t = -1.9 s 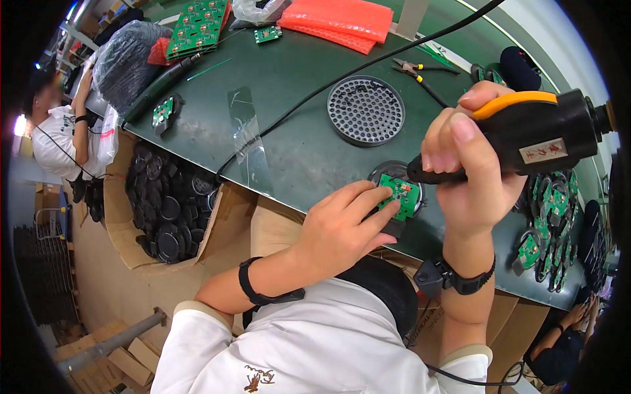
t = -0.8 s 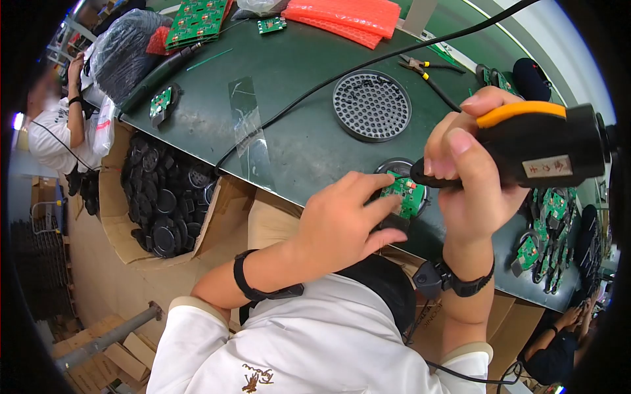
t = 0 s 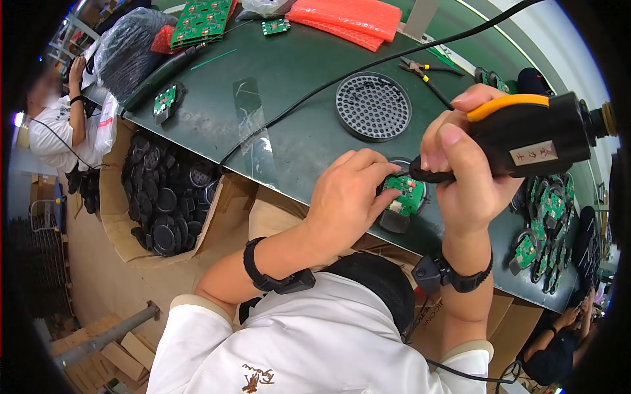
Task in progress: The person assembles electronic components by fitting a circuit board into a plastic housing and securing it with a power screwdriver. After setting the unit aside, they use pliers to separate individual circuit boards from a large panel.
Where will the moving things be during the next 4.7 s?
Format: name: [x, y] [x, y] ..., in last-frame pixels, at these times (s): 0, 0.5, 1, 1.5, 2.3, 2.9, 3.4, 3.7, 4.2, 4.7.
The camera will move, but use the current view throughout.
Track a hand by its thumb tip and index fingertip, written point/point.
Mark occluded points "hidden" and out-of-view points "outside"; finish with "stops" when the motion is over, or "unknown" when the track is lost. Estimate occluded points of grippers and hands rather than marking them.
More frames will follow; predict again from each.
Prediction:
black and orange power screwdriver: [518, 140] [510, 143] [563, 89] hidden hidden hidden hidden hidden hidden hidden
black housing with green circuit board: [402, 194] [402, 196] [400, 200] [411, 209] [433, 232] [430, 249] [436, 253] [437, 253] [430, 229] [426, 239]
left hand: [392, 194]/[395, 171] [391, 193]/[395, 169] [390, 218]/[401, 179] [398, 231]/[411, 191] [395, 234]/[424, 225] [405, 251]/[400, 256] [406, 257]/[389, 265] [404, 255]/[393, 262] [425, 233]/[424, 168] [419, 247]/[436, 207]
right hand: [451, 121]/[461, 93] [447, 129]/[458, 106] [542, 75]/[536, 44] [427, 219]/[431, 197] [443, 230]/[453, 220] [446, 243]/[461, 252] [447, 248]/[466, 262] [446, 249]/[465, 261] [469, 239]/[471, 234] [459, 243]/[465, 239]

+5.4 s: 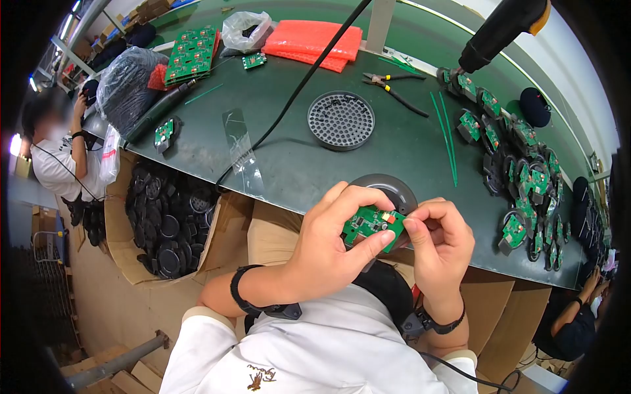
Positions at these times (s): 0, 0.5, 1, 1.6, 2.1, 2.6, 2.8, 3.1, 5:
black housing with green circuit board: [378, 219] [374, 216] [375, 219] [378, 220] [379, 221] [391, 216] [392, 225] [396, 228] hidden
left hand: [386, 235]/[384, 207] [380, 231]/[377, 202] [381, 234]/[381, 204] [352, 208]/[378, 190] [355, 211]/[381, 191] [363, 222]/[381, 180] [370, 223]/[377, 168] [376, 224]/[377, 163] unknown

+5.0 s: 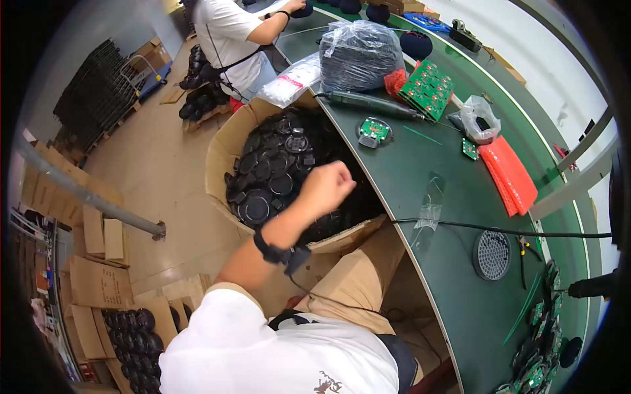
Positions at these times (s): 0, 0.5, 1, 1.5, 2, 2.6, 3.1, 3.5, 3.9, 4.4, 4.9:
round black plastic housing: hidden hidden hidden [445, 300] [482, 326] [485, 323] [476, 328] [487, 321] [499, 319] [499, 319] [486, 327]
round black plastic housing: hidden hidden hidden [408, 289] [443, 194] stops
small green circuit board: [469, 149] [469, 149] [469, 149] [469, 149] [472, 151] [487, 232] [475, 306] [466, 325] [476, 326] stops

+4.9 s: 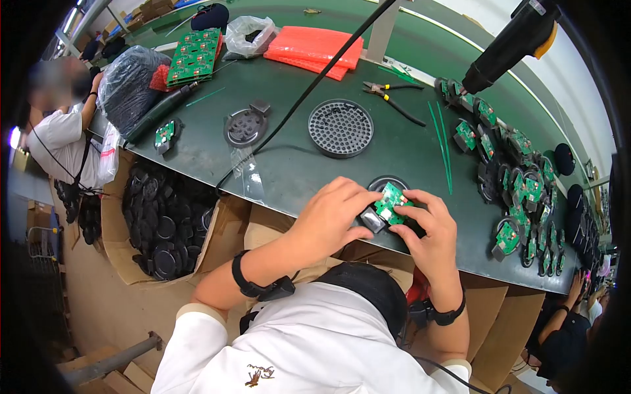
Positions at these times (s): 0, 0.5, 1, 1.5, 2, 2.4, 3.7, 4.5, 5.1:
round black plastic housing: [386, 204] [393, 211] [394, 212] [395, 214] [398, 219] [396, 222] [389, 234] [386, 230] [382, 230]
small green circuit board: [390, 204] [400, 196] hidden hidden hidden hidden [395, 220] [389, 217] [385, 215]
left hand: [367, 235]/[381, 193] [388, 228]/[390, 199] [380, 214]/[394, 193] [376, 214]/[397, 191] [373, 212]/[399, 194] [367, 209]/[397, 197] [368, 219]/[392, 208] [362, 214]/[381, 206] [351, 214]/[380, 208]
right hand: [396, 226]/[402, 208] [403, 219]/[404, 199] [398, 219]/[401, 199] [397, 226]/[403, 202] [398, 228]/[405, 204] [402, 233]/[404, 205] [403, 236]/[403, 222] [392, 235]/[397, 213] [395, 235]/[395, 214]

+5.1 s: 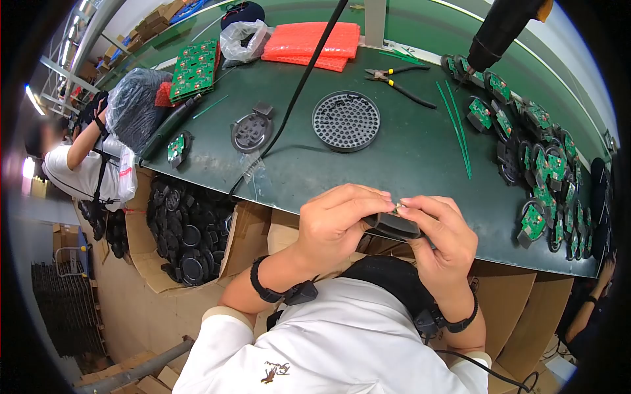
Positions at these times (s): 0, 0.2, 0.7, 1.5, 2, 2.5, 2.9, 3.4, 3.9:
black and orange power screwdriver: [505, 28] [505, 28] [505, 28] [505, 28] [505, 28] [505, 28] [505, 28] [505, 28] [520, 15]
round black plastic housing: [394, 226] [395, 222] [396, 216] [390, 201] stops
small green circuit board: [396, 209] [396, 206] [396, 200] [389, 199] stops
left hand: [360, 211]/[388, 203] [358, 209]/[388, 201] [358, 205]/[386, 195] [370, 229]/[377, 205] [379, 234]/[375, 196] [378, 233]/[375, 195] [379, 231]/[376, 193] [338, 108]/[337, 104] [328, 94]/[329, 91]
right hand: [408, 230]/[404, 208] [405, 228]/[404, 205] [412, 220]/[406, 203] [408, 224]/[397, 204] [407, 213]/[407, 195] [408, 212]/[407, 195] [408, 212]/[408, 194] [499, 65]/[522, 39] outside

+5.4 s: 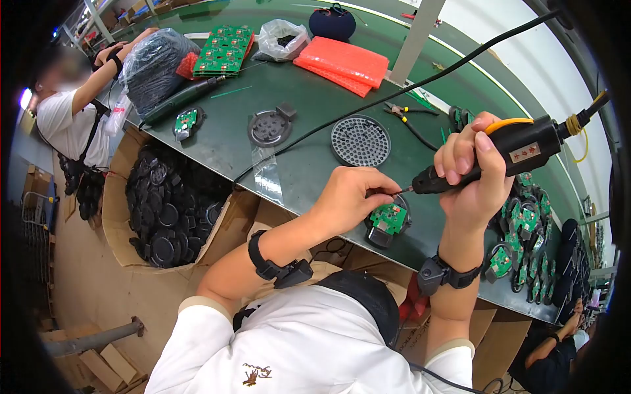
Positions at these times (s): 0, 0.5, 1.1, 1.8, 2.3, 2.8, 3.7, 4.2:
black and orange power screwdriver: [498, 156] [492, 167] [474, 163] [467, 161] [463, 165] [516, 111] [496, 85] [496, 85]
round black plastic housing: [387, 219] [388, 219] [389, 213] [389, 214] [389, 213] [386, 220] [390, 238] [384, 241]
small green circuit board: [389, 218] [392, 217] [392, 215] [390, 216] [391, 216] [386, 220] [390, 241] [385, 243]
left hand: [389, 199]/[395, 188] [388, 216]/[392, 192] [381, 251]/[392, 218] [385, 249]/[391, 218] [384, 248]/[391, 217] [372, 255]/[392, 224] [383, 260]/[397, 225] [378, 231]/[389, 212]
right hand: [482, 133]/[473, 116] [468, 149]/[462, 131] [435, 145]/[437, 133] [425, 144]/[425, 132] [420, 151]/[421, 146] [503, 109]/[502, 92] [416, 237]/[418, 216] [411, 236]/[409, 216]

